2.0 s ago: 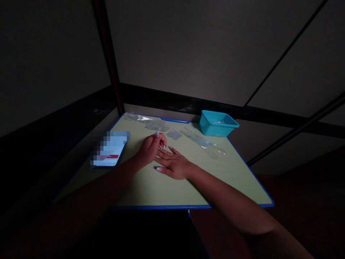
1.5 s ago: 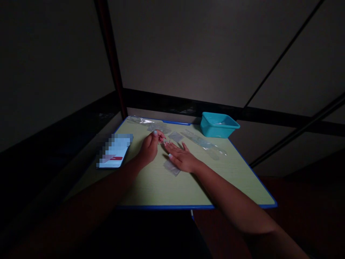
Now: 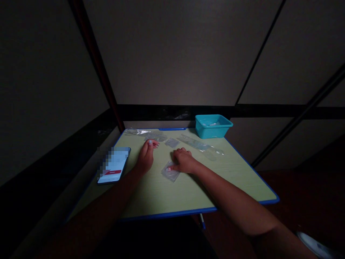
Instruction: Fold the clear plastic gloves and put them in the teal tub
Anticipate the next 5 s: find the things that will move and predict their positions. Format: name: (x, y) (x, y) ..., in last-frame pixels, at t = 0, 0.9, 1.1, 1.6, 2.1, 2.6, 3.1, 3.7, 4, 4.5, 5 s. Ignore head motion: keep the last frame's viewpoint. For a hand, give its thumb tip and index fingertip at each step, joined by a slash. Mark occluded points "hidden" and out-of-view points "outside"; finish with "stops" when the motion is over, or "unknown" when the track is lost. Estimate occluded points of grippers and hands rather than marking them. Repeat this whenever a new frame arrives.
clear plastic glove: (171, 171) (172, 154) (173, 152) (168, 151) (169, 157) (165, 147) (163, 155) (164, 159) (164, 155) (167, 158) (176, 151)
left hand: (152, 140)/(157, 144) (161, 143)/(163, 146) (166, 148)/(169, 149) (167, 151)/(168, 150) (172, 158)/(173, 155) (167, 150)/(165, 149) (167, 148)/(168, 151) (166, 149)/(164, 152) (164, 146)/(165, 146) (167, 152)/(167, 151) unknown
right hand: (168, 169)/(174, 161) (170, 152)/(175, 152) (171, 148)/(174, 150) (173, 144)/(175, 151) (172, 145)/(176, 155) (173, 144)/(174, 154) (168, 152)/(173, 163) (169, 158)/(173, 167) (169, 154)/(174, 159) (172, 149)/(173, 156) (182, 140)/(184, 148)

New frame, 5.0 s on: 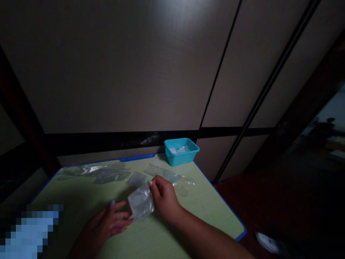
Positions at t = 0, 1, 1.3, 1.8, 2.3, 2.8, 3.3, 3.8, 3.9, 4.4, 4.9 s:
clear plastic glove: (141, 202) (182, 147) (181, 147) (180, 148) (180, 149) (180, 149) (181, 149) (181, 150) (181, 150) hidden hidden
right hand: (149, 182)/(152, 191) (182, 143)/(184, 140) (182, 142)/(183, 141) unknown

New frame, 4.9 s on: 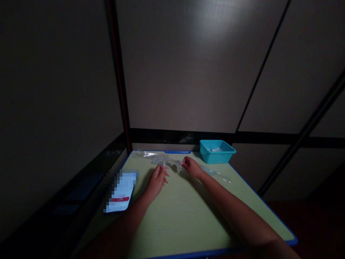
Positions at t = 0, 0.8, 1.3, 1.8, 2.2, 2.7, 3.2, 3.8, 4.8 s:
clear plastic glove: (176, 165) (170, 170) (171, 184) (176, 189) (171, 183) (177, 186) (178, 168) (176, 180) (178, 175)
left hand: (166, 165)/(168, 169) (162, 163)/(162, 167) (173, 173)/(171, 168) (169, 168)/(167, 172) (163, 163)/(162, 171) (179, 177)/(174, 181) (164, 165)/(162, 167) (172, 170)/(173, 174) unknown
right hand: (181, 164)/(183, 166) (180, 170)/(182, 174) (180, 174)/(181, 177) (177, 172)/(175, 176) (175, 180)/(176, 182) (170, 184)/(177, 185) (187, 161)/(187, 170) (182, 167)/(182, 173) (187, 160)/(186, 165)

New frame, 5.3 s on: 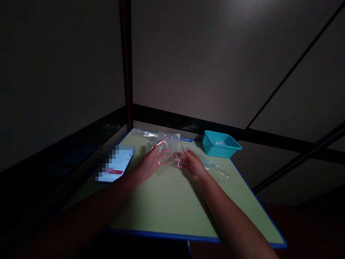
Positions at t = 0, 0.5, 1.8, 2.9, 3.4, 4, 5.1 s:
clear plastic glove: (171, 150) (167, 147) (169, 175) (170, 179) (168, 177) (165, 176) (169, 176)
left hand: (158, 144)/(166, 141) (149, 141)/(156, 137) (154, 138)/(161, 149) (172, 173)/(176, 161) (162, 163)/(160, 159) (152, 161)/(157, 158) (176, 189)/(176, 161)
right hand: (182, 150)/(181, 149) (180, 156)/(185, 157) (183, 154)/(185, 159) (187, 157)/(186, 159) (181, 158)/(183, 148) (166, 174)/(171, 157) (176, 163)/(179, 153)

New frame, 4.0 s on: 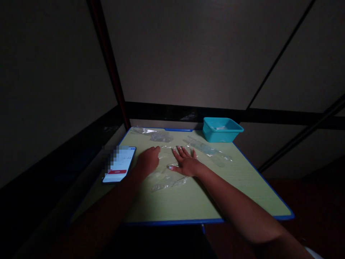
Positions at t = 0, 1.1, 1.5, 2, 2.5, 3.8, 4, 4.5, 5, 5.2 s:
left hand: (154, 156)/(159, 152) (181, 179)/(177, 152) (177, 187)/(177, 157) (176, 180)/(179, 156) (171, 174)/(175, 157) (168, 167)/(175, 159) stops
right hand: (169, 166)/(173, 149) (179, 154)/(180, 144) (175, 158)/(178, 145) (187, 167)/(186, 149) (186, 168)/(185, 151) (170, 184)/(170, 173) (172, 181)/(170, 176) (171, 182)/(170, 175) (174, 181)/(172, 181) (172, 183)/(172, 183)

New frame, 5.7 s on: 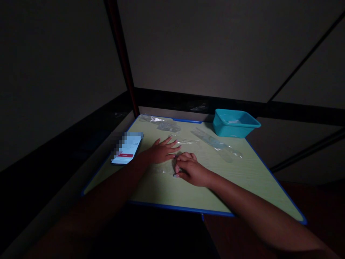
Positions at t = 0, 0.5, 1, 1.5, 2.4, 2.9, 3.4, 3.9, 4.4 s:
right hand: (175, 176)/(177, 175) (172, 182)/(172, 174) (176, 177)/(182, 172) (186, 171)/(181, 166) (178, 174)/(180, 175) (188, 156)/(188, 141) (183, 169)/(184, 147) unknown

